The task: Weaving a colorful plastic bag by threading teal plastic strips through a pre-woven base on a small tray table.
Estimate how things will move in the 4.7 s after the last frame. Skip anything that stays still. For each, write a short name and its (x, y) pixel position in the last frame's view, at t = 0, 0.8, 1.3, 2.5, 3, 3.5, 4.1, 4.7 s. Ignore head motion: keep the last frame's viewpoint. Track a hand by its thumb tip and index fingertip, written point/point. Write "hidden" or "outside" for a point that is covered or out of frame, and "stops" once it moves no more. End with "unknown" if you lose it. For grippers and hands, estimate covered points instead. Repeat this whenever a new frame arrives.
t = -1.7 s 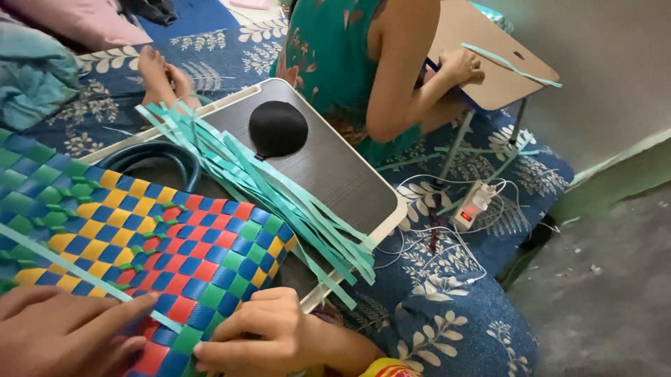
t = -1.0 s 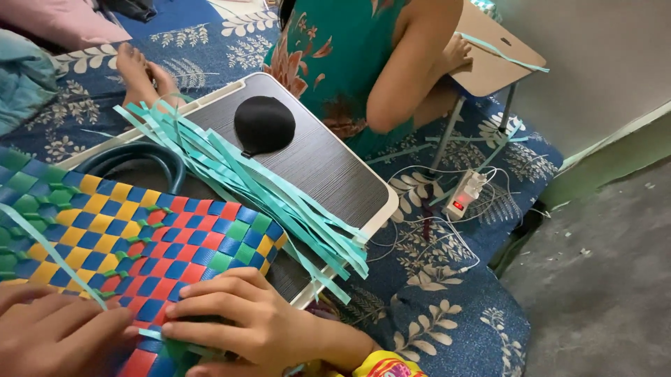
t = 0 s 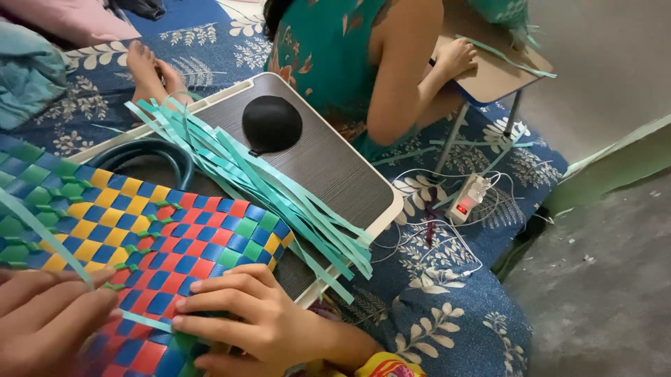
multicolored woven plastic bag: (105, 267) (71, 274) (77, 272) (69, 273) (57, 277) (60, 278) (60, 275) (45, 289)
narrow teal plastic strip: (52, 243) (13, 264) (22, 262) (3, 271) outside outside (1, 276) (45, 242)
left hand: (123, 309)/(106, 306) (87, 304)/(83, 275) (83, 288)/(80, 266) (84, 297)/(79, 283) (81, 310)/(69, 289) (86, 311)/(70, 289) (80, 302)/(71, 284) (126, 314)/(114, 322)
right hand: (197, 362)/(177, 324) (207, 336)/(180, 322) (205, 358)/(187, 329) (211, 357)/(197, 324) (212, 352)/(198, 326) (217, 345)/(199, 326) (215, 330)/(201, 323) (218, 327)/(201, 317)

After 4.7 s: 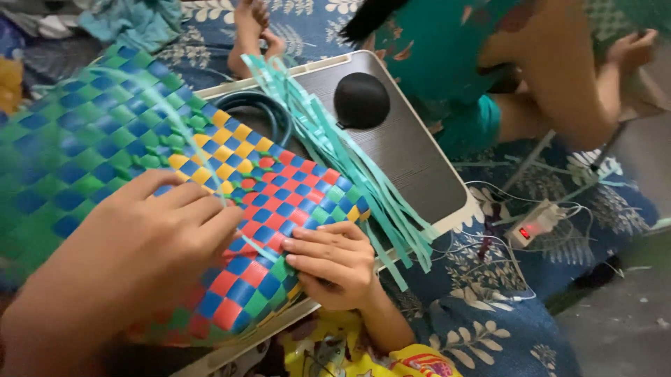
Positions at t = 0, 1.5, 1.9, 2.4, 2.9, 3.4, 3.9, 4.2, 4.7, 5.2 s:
multicolored woven plastic bag: (178, 197) (166, 198) (153, 219) stops
narrow teal plastic strip: (199, 155) (149, 169) (94, 201) stops
wide teal plastic strip: hidden hidden hidden (341, 149) (383, 131) (224, 204) (262, 231) (294, 258) (321, 308) (343, 277)
left hand: (226, 238)/(215, 242) (148, 209)/(191, 189) (112, 239)/(131, 157) (115, 272)/(116, 182) (166, 263)/(190, 193) (232, 215)/(237, 219) (141, 168)/(124, 235) (165, 194)/(153, 247) (252, 241)/(235, 272) (191, 204)/(177, 256)
right hand: (298, 272)/(286, 259) (396, 211)/(396, 206) (391, 210)/(392, 205) (393, 211)/(396, 214) (418, 211)/(416, 214) (381, 281)/(371, 280) (438, 311)/(435, 309) (451, 321)/(443, 314) (306, 329)/(359, 276) (304, 266)/(301, 241)

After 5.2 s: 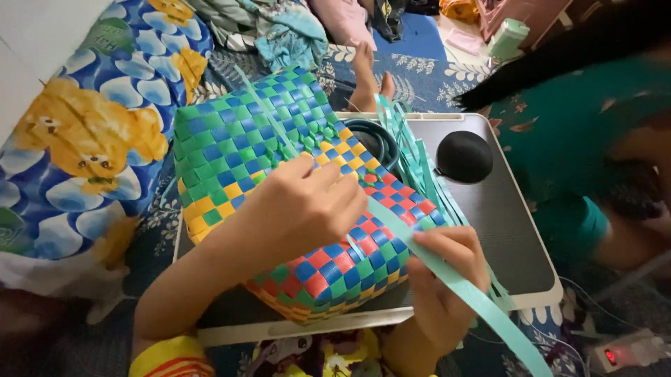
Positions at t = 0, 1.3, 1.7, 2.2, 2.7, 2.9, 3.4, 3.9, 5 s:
wide teal plastic strip: (451, 278) (429, 338) (412, 349) (405, 326) (387, 312) (385, 312) (371, 296) (357, 279) (321, 239)
left hand: (350, 180)/(325, 214) (324, 309)/(298, 277) (320, 323)/(290, 284) (324, 328)/(296, 280) (326, 328)/(293, 282) (325, 325)/(299, 282) (324, 332)/(321, 266) (323, 325)/(304, 273) (315, 329)/(312, 265)
right hand: (416, 258)/(419, 238) (352, 274)/(350, 266) (383, 322)/(377, 317) (357, 285)/(351, 273) (351, 283)/(348, 270) (371, 298)/(361, 281) (381, 313)/(371, 303) (382, 303)/(369, 296) (374, 322)/(364, 312)

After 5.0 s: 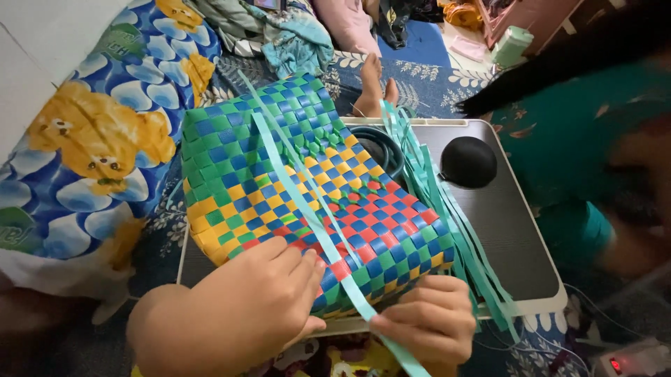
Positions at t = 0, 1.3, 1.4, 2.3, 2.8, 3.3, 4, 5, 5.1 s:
multicolored woven plastic bag: (306, 201) (298, 194) (299, 195) (299, 196) (297, 195) (291, 196) stops
wide teal plastic strip: (327, 246) (302, 187) (302, 187) (301, 184) (278, 172) (277, 170) (268, 164) (265, 158) (265, 158)
left hand: (320, 336)/(318, 271) (320, 307)/(295, 279) (321, 315)/(295, 282) (324, 317)/(298, 275) (319, 318)/(294, 277) (315, 327)/(269, 299) (301, 294)/(262, 315) (341, 285)/(295, 269) (338, 283)/(287, 271)
right hand: (379, 329)/(369, 320) (341, 287)/(344, 283) (348, 310)/(347, 292) (351, 310)/(346, 304) (355, 285)/(349, 284) (335, 276)/(331, 269) (331, 272)/(329, 264) (448, 257)/(450, 221) (448, 253)/(447, 225)

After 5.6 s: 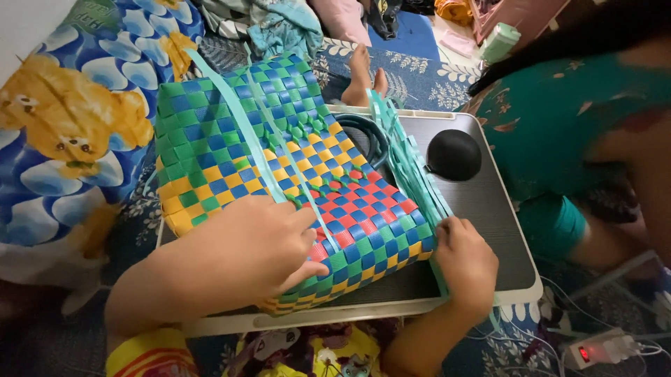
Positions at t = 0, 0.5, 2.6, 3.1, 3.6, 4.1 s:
wide teal plastic strip: (414, 173) (411, 161) (417, 315) (429, 318) (423, 316) (430, 322)
left hand: (324, 277)/(279, 263) (322, 267)/(280, 249) (365, 242)/(324, 251) (356, 257)/(318, 282) (366, 249)/(346, 248) (376, 263)/(330, 262)
right hand: (441, 231)/(441, 233) (466, 227)/(470, 226) unknown

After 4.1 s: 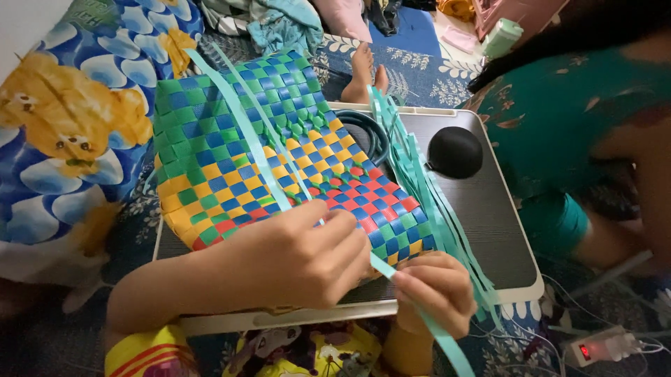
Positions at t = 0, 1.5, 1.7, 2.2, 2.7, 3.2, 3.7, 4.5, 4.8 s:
wide teal plastic strip: (430, 323) (418, 314) (405, 317) (405, 307) (397, 297) (372, 277) (356, 255) (348, 244) (331, 219)
left hand: (374, 263)/(328, 262) (304, 313)/(314, 288) (305, 307)/(305, 295) (329, 333)/(286, 303) (327, 337)/(293, 301) (326, 340)/(284, 304) (328, 347)/(290, 307) (319, 339)/(292, 301) (318, 339)/(288, 298)
right hand: (402, 274)/(395, 278) (353, 255)/(348, 243) (350, 269)/(353, 255) (344, 267)/(350, 257) (359, 261)/(360, 254) (353, 258)/(351, 252) (367, 281)/(364, 274) (363, 274)/(363, 268) (353, 263)/(353, 260)

